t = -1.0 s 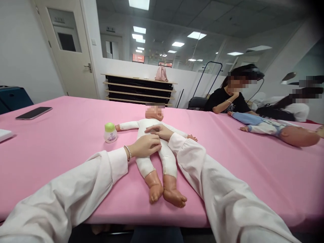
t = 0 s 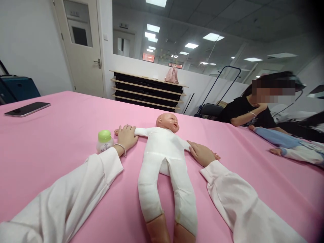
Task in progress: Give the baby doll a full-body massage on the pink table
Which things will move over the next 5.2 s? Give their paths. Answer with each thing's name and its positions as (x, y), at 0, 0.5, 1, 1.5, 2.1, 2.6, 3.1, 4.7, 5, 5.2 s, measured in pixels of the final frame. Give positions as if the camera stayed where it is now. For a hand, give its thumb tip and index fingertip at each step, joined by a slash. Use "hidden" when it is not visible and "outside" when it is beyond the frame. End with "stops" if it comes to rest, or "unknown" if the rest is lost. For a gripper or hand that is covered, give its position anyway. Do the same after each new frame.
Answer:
baby doll with white cloth body: (165, 155) (165, 155) (164, 155) (164, 155) (165, 155) (164, 155) (165, 151) (166, 162) (167, 164) (167, 166)
left hand: (137, 135)/(137, 131) (128, 134)/(125, 126) (128, 132)/(120, 122) (133, 127)/(120, 117) (149, 125)/(149, 116) (149, 125)/(150, 119) (147, 127)/(144, 116) (134, 163)/(136, 148) (136, 159)/(135, 143) (141, 145)/(135, 130)
right hand: (189, 146)/(185, 141) (203, 156)/(203, 150) (207, 150)/(208, 144) (207, 142)/(214, 139) unknown

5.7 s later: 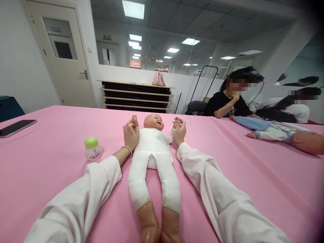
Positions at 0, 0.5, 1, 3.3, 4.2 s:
left hand: (137, 127)/(137, 123) (137, 129)/(136, 120) (137, 129)/(138, 121) (129, 144)/(127, 133) (139, 124)/(139, 118)
right hand: (180, 121)/(178, 119) (172, 127)/(176, 124) (170, 130)/(170, 128) (173, 144)/(174, 135) (168, 127)/(166, 126)

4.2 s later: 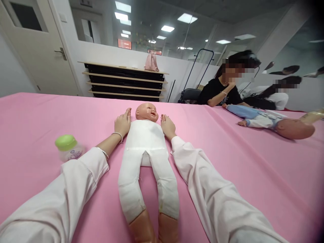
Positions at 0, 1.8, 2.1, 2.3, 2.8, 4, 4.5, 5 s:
left hand: (131, 115)/(130, 109) (118, 154)/(117, 144) (115, 152)/(117, 141) (118, 137)/(112, 126) (124, 116)/(121, 111) (126, 130)/(113, 116) (114, 150)/(118, 144) (118, 141)/(119, 133)
right hand: (163, 118)/(160, 117) (164, 132)/(164, 141) unknown

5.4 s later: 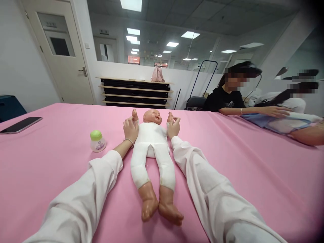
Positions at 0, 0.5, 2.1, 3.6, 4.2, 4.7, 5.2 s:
left hand: (136, 122)/(133, 117) (137, 123)/(138, 118) (130, 123)/(118, 115) unknown
right hand: (171, 118)/(172, 119) (167, 123)/(167, 122) (169, 124)/(175, 116) (174, 126)/(182, 125) (156, 126)/(153, 121) (165, 125)/(167, 117) unknown

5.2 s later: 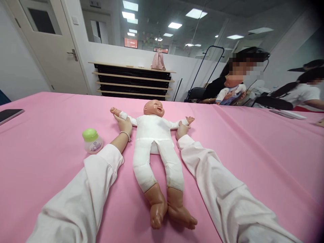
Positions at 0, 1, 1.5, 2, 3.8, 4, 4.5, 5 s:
left hand: (127, 118)/(113, 114) (141, 119)/(149, 113) (134, 118)/(127, 105) (129, 118)/(113, 110) (137, 118)/(134, 105) (141, 120)/(147, 112) (136, 119)/(136, 107) (129, 117)/(116, 108)

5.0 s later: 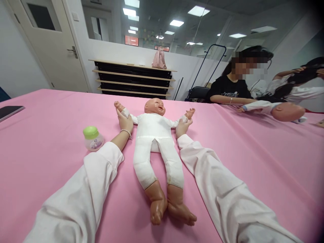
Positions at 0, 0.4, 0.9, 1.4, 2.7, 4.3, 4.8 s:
left hand: (129, 115)/(116, 106) (139, 118)/(145, 109) (133, 117)/(127, 104) (130, 115)/(118, 107) (128, 116)/(114, 109) unknown
right hand: (181, 118)/(188, 113) (167, 121)/(162, 114) (175, 117)/(176, 110) (181, 116)/(182, 111) unknown

